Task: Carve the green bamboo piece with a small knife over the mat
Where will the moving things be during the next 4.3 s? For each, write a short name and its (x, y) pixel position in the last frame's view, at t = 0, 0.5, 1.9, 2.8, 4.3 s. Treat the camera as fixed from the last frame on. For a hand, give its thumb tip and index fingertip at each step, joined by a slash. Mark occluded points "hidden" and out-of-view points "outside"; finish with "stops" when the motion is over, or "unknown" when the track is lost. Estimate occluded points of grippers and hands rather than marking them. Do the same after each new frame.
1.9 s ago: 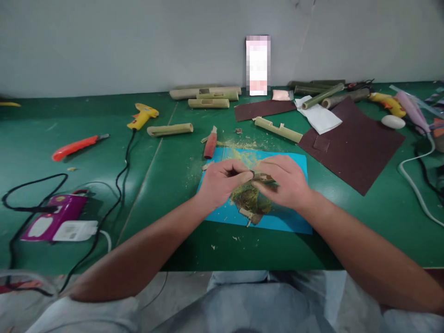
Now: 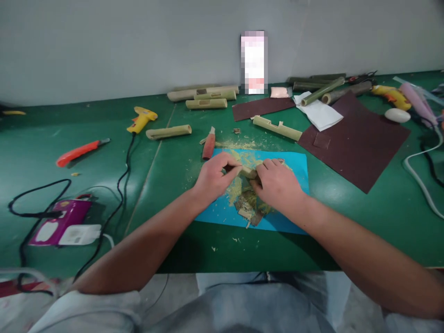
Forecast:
small folded dark sandpaper piece: (230, 168) (238, 170) (241, 177) (242, 175) hidden
left hand: (241, 166)/(240, 169) (247, 168)/(246, 171) (245, 169)/(246, 175) (246, 170)/(247, 176) (250, 172)/(250, 179)

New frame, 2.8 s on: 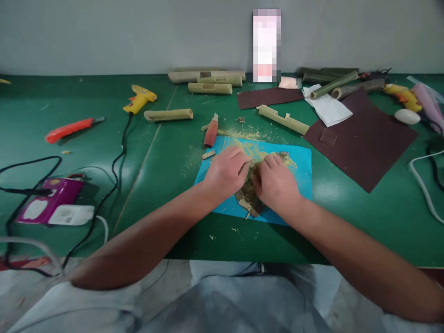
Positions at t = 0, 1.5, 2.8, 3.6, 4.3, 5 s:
right hand: (255, 173)/(257, 177) (259, 171)/(259, 177) (258, 171)/(260, 175) (258, 171)/(261, 173) (266, 172)/(265, 170) (272, 171)/(263, 169)

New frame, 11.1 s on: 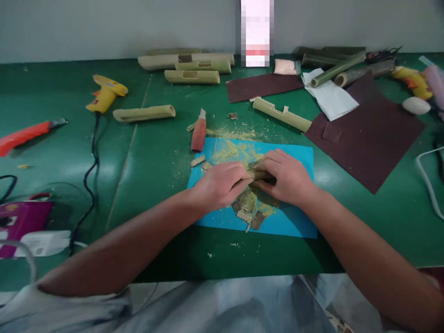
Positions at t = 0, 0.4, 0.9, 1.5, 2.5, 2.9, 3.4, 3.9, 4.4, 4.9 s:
small folded dark sandpaper piece: (238, 183) (238, 184) (239, 178) (237, 183) (242, 176) (238, 168) (237, 162) (235, 162) (234, 171) (240, 166)
left hand: (251, 178)/(247, 184) (252, 180)/(247, 187) (250, 177)/(252, 178) (251, 182)/(253, 185) (253, 181)/(252, 179) (245, 170)/(248, 165) (247, 164)/(246, 163) (245, 162)/(244, 161) (247, 165)/(242, 173) (248, 164)/(245, 173)

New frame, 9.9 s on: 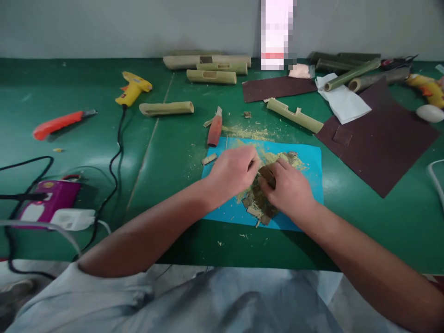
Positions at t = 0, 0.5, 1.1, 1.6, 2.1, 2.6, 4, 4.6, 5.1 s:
small folded dark sandpaper piece: (251, 165) (250, 162) (251, 163) (246, 167) (255, 166) (251, 167) (247, 162) (246, 159) (243, 160)
left hand: (254, 161)/(251, 169) (253, 160)/(250, 168) (254, 159)/(251, 167) (254, 159)/(250, 168) (256, 162)/(253, 171) (254, 162)/(251, 170) (249, 157)/(244, 166) stops

